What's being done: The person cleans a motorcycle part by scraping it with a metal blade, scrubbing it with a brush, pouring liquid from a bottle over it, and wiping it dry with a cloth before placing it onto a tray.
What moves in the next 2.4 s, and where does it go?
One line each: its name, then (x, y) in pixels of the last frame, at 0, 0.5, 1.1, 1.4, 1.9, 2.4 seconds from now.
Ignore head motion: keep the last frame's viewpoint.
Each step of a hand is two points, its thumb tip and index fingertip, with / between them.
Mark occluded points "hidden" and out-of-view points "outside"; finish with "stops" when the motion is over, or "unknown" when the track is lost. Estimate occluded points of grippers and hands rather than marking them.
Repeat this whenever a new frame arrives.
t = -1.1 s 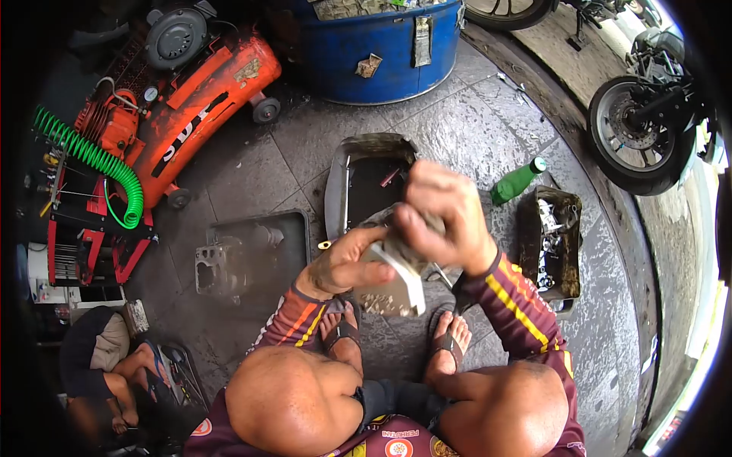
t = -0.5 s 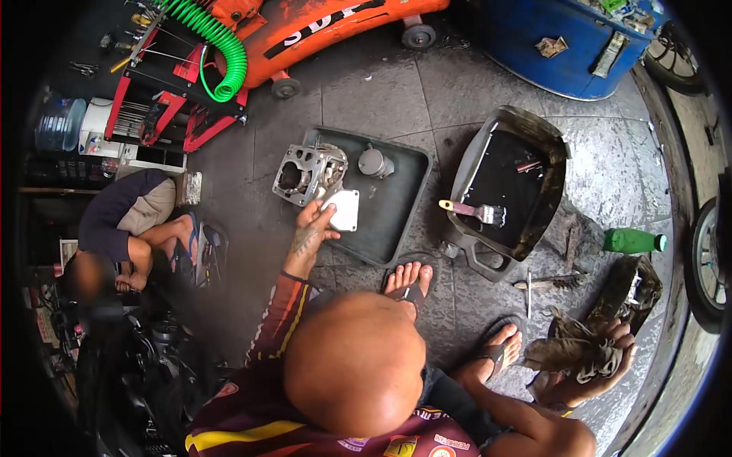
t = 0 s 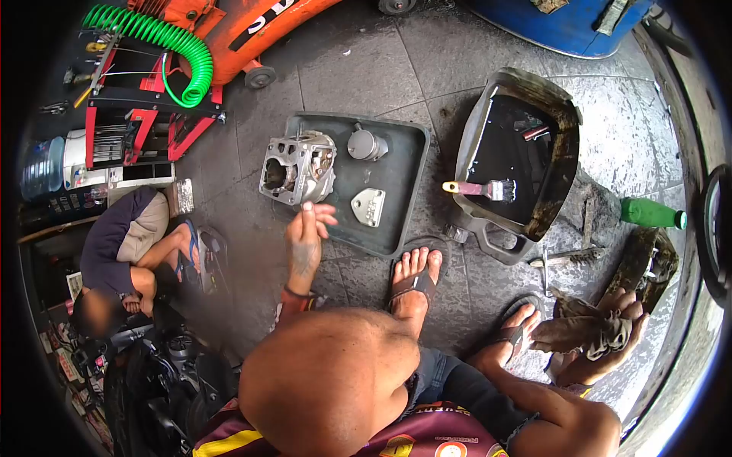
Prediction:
dirty brown cloth rag: (581, 329) (451, 267) (551, 306) (556, 314) stops
left hand: (313, 205)/(333, 211) (523, 226)/(559, 246) (546, 237)/(545, 277) (590, 279)/(565, 257) (569, 305)/(568, 286) (574, 312)/(572, 299)
right hand: (646, 315)/(625, 320) (469, 294)/(481, 242) (580, 324)/(597, 311) (651, 325)/(653, 317) (669, 279)/(674, 265) (659, 277)/(669, 268)

